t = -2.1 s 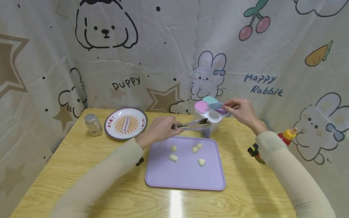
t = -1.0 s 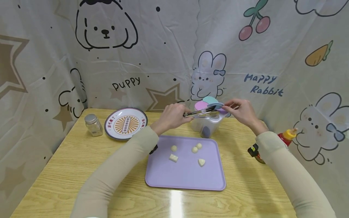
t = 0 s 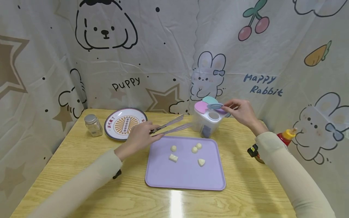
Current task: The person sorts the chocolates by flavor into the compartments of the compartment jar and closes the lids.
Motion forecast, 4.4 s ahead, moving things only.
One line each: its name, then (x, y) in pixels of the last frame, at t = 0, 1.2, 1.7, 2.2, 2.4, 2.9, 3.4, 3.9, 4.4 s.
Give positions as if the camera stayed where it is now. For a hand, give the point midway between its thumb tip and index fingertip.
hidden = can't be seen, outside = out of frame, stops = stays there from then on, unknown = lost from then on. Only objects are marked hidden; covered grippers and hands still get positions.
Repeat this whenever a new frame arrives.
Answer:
metal tongs: (170, 127) (129, 148) (126, 152) (114, 158) stops
left hand: (162, 131) (122, 153) (123, 155) (133, 143) (147, 136) (180, 120) (205, 111) (211, 113) (211, 117)
right hand: (222, 108) (222, 108) (222, 108) (221, 108) (221, 108) (221, 108) (221, 110) (220, 114) (217, 119)

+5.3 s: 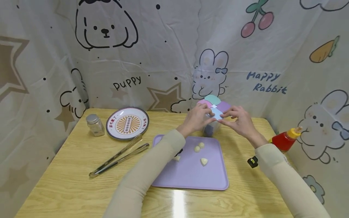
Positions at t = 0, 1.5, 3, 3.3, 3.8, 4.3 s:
compartment jar with pastel lids: (212, 117) (207, 117) (201, 116) stops
left hand: (213, 118) (202, 115) (196, 115) stops
right hand: (220, 119) (216, 113) (205, 117) (206, 116) (211, 112) (210, 105)

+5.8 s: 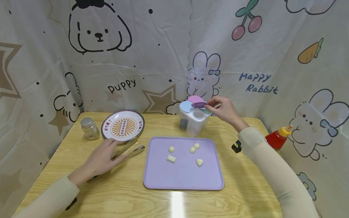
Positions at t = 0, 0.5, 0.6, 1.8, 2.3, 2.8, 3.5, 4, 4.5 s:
metal tongs: (124, 154) (120, 157) (120, 157) (136, 152) (150, 159) (153, 160) (155, 162) (155, 160) (156, 151)
rectangular white chocolate: (171, 159) (171, 159) (171, 159) (171, 159) (171, 159) (171, 159) (172, 161) (172, 160) (172, 149)
left hand: (127, 148) (116, 161) (117, 161) (131, 154) (142, 161) (146, 161) (149, 163) (148, 162) (149, 153)

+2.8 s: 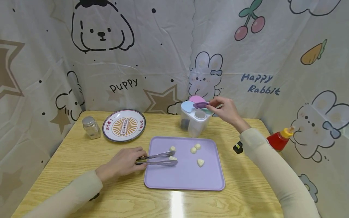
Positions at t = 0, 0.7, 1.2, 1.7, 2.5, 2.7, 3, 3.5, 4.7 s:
metal tongs: (154, 160) (156, 162) (157, 160) (157, 150) (182, 114) (185, 112) (186, 112) (182, 115) (155, 147)
rectangular white chocolate: (173, 159) (173, 161) (173, 159) (174, 148) (197, 113) (200, 111) (200, 111) hidden hidden
left hand: (147, 161) (150, 163) (150, 162) (150, 153) (172, 119) (176, 116) (176, 116) (172, 119) (151, 149)

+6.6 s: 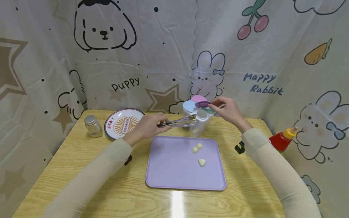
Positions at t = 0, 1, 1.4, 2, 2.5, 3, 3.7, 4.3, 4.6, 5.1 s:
metal tongs: (175, 123) (187, 112) (186, 113) (171, 127) (177, 148) (182, 156) (186, 158) (185, 157) (184, 147) (186, 122)
round white chocolate: (191, 121) (203, 111) hidden hidden hidden hidden hidden hidden hidden hidden
heart-shaped white chocolate: (202, 162) (202, 162) (202, 162) (202, 162) (202, 162) (202, 162) (202, 161) (201, 159) (201, 148) (202, 119)
left hand: (169, 126) (178, 116) (176, 117) (165, 130) (169, 147) (175, 156) (178, 157) (177, 156) (176, 148) (177, 126)

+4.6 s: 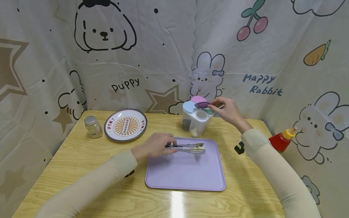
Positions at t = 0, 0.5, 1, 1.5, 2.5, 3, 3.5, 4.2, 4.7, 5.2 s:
metal tongs: (184, 148) (186, 123) (187, 115) (186, 115) (176, 142) (178, 146) (180, 147) (179, 148) (179, 143) (181, 126)
heart-shaped white chocolate: (200, 148) (202, 120) (202, 112) hidden hidden hidden hidden hidden hidden hidden
round white chocolate: (195, 150) (195, 150) (195, 150) (195, 150) (195, 150) (195, 150) (195, 150) (194, 149) (194, 144) (197, 124)
left hand: (176, 148) (177, 126) (178, 118) (176, 118) (167, 143) (171, 147) (174, 147) (172, 149) (172, 145) (173, 130)

